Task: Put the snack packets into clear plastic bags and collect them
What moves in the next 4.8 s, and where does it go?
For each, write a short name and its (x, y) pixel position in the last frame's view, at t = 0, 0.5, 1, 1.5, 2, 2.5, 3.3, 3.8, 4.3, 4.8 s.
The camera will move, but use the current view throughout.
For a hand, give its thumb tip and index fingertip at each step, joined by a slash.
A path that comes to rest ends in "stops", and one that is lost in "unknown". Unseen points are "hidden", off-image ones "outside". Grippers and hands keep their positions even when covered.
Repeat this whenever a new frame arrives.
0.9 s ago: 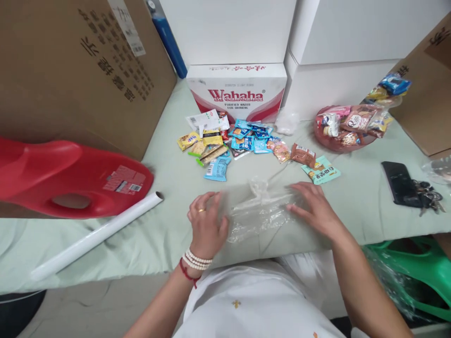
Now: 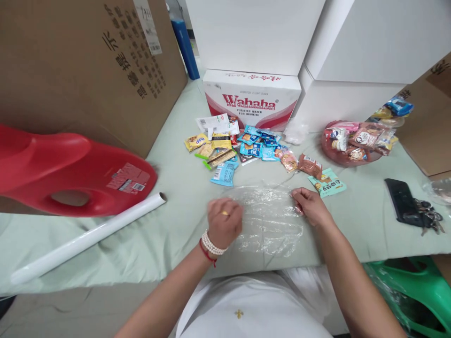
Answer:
clear plastic bag: (266, 219) (256, 225) (256, 225) (256, 225) (250, 216) (247, 207) (231, 219) (253, 215) (261, 216) (273, 212)
brown snack packet: (309, 166) (311, 167) (273, 193) (250, 213) (253, 215) (253, 215) (248, 214) (256, 215) (253, 213) (271, 213)
left hand: (240, 209)/(243, 209) (238, 201)/(242, 190) (243, 228)/(244, 209) (230, 222)/(231, 202) (217, 247)/(223, 250) (221, 203)/(219, 205) (207, 212)/(215, 204) (245, 214)/(254, 214) (251, 214)/(241, 204) (272, 233)/(272, 205)
right hand: (290, 192)/(292, 196) (311, 177)/(313, 171) (282, 199)/(275, 184) (261, 222)/(253, 205) (291, 241)/(285, 245) (266, 191)/(268, 181) (257, 230)/(240, 228) (259, 238)/(247, 233) (280, 212)/(277, 211) (272, 215)/(266, 201)

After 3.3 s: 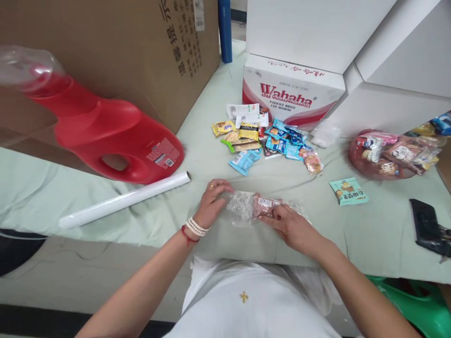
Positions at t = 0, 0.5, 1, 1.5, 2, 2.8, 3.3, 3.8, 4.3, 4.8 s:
clear plastic bag: (258, 208) (279, 208) (282, 211) (299, 210) outside (403, 158) (410, 163) stops
brown snack packet: (266, 207) (275, 209) (270, 207) (292, 210) outside (403, 158) (410, 163) stops
left hand: (228, 198)/(236, 191) (266, 206)/(273, 208) (268, 208)/(260, 196) (291, 230)/(296, 203) (218, 230)/(217, 219) (219, 231)/(225, 226) (218, 231)/(225, 227) (214, 233)/(221, 230) (237, 223)/(247, 225) (267, 196)/(276, 201)
right hand: (274, 224)/(257, 219) (276, 232)/(264, 225) (299, 211)/(295, 209) (294, 212)/(289, 198) outside (420, 160)/(418, 154) (420, 154)/(417, 145) (334, 135)/(334, 138) (331, 137)/(330, 137) (330, 135)/(330, 134)

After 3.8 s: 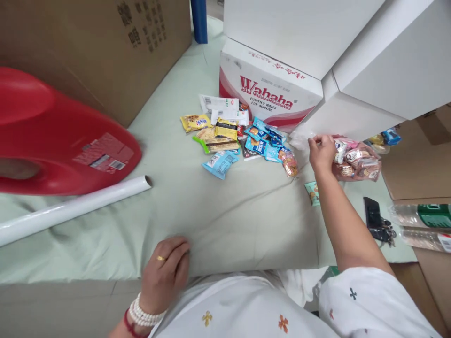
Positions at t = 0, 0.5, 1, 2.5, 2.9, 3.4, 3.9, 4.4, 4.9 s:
clear plastic bag: hidden hidden (298, 139) (254, 199) (254, 188) (264, 209) (261, 225) (261, 229) (260, 236)
left hand: (183, 250)/(193, 246) (211, 240)/(224, 241) (246, 204)/(255, 209) (248, 187)/(244, 192) (246, 187)/(244, 185) (249, 197)/(243, 200) (257, 208)/(252, 209) (260, 211)/(255, 206) (263, 218)/(261, 215)
right hand: (311, 140)/(311, 142) (308, 141)/(307, 141) (307, 139)/(307, 137) (272, 220)/(275, 219) (254, 199)/(253, 201) (266, 203)/(268, 205) (260, 217)/(265, 219) (259, 222)/(263, 222) (259, 228)/(261, 229)

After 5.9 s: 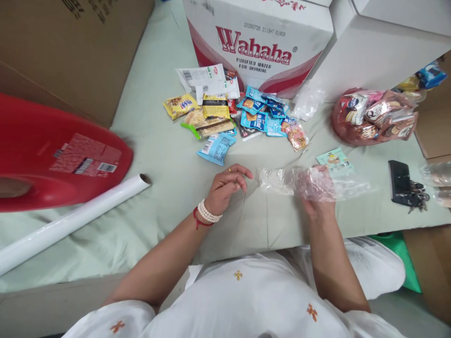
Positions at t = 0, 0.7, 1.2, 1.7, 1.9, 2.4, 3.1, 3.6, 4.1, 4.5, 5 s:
clear plastic bag: (310, 183) (256, 181) (257, 186) (262, 190) (277, 191) (268, 194) (258, 197) (265, 205) stops
left hand: (244, 183)/(246, 189) (243, 169)/(240, 177) (241, 164)/(245, 175) (243, 167)/(245, 175) (271, 190)/(267, 186) (234, 178)/(234, 192) (221, 198)/(212, 188) (234, 213)/(241, 192) (237, 217)/(243, 196) stops
right hand: (311, 172)/(314, 174) (282, 163)/(285, 169) (277, 175)/(277, 180) (289, 181)/(286, 185) (270, 193)/(264, 196) (306, 182)/(302, 184) (299, 179)/(293, 176) (307, 169)/(304, 168) (268, 128)/(266, 122) (262, 101)/(268, 100) (266, 114)/(268, 104)

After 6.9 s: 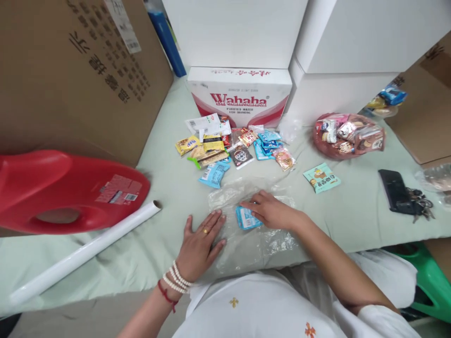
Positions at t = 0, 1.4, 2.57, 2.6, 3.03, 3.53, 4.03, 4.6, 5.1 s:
clear plastic bag: (254, 223) (250, 204) (254, 201) (253, 201) (249, 208) (256, 208) (265, 206) (243, 206) (326, 157)
blue snack packet: (247, 218) (252, 213) (255, 208) (254, 208) (248, 210) (248, 209) (257, 207) (243, 206) (326, 157)
left hand: (223, 238)/(227, 216) (216, 206)/(215, 214) (248, 215)/(255, 204) (248, 215)/(255, 204) (241, 219)/(245, 222) (232, 211)/(229, 217) (254, 207)/(257, 204) (247, 210)/(244, 203) (259, 210)/(261, 208)
right hand: (252, 213)/(239, 205) (270, 224)/(263, 220) (251, 182)/(250, 176) (251, 182)/(250, 179) (259, 214)/(247, 217) (259, 229)/(247, 221) (278, 202)/(282, 191) (248, 221)/(244, 207) (337, 157)/(351, 142)

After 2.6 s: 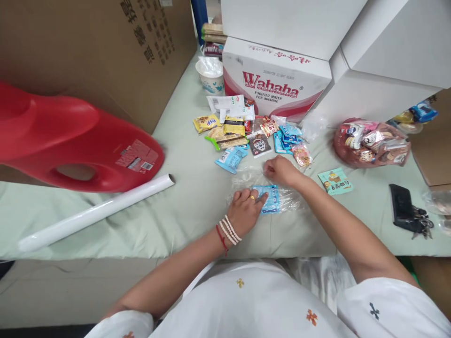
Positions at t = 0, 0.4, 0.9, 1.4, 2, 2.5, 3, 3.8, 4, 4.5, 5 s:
clear plastic bag: (266, 192) (262, 198) (271, 199) (279, 199) (260, 195) (355, 161) (360, 121) (353, 113) (350, 110) stops
blue snack packet: (266, 199) (260, 200) (263, 199) (270, 198) (260, 195) (355, 160) (360, 121) (353, 113) (350, 110) stops
clear plastic bag: hidden hidden hidden hidden hidden hidden hidden hidden (310, 129) (274, 191) (271, 185)
left hand: (259, 205)/(266, 195) (252, 208)/(254, 211) (246, 199)/(242, 204) (266, 198)/(267, 195) (260, 200)/(258, 193) (271, 202)/(273, 200) (267, 205)/(276, 206) (266, 208)/(277, 208) (268, 205)/(276, 207) (268, 190)/(267, 193) (270, 192)/(268, 197)
right hand: (265, 173)/(264, 170) (270, 206)/(257, 206) (270, 219)/(258, 210) (289, 197)/(294, 187) (261, 210)/(259, 196) (361, 163)/(377, 151) (371, 90)/(377, 92) (342, 108)/(347, 104) (318, 129)/(319, 129) (273, 193)/(275, 199) (273, 192)/(277, 199)

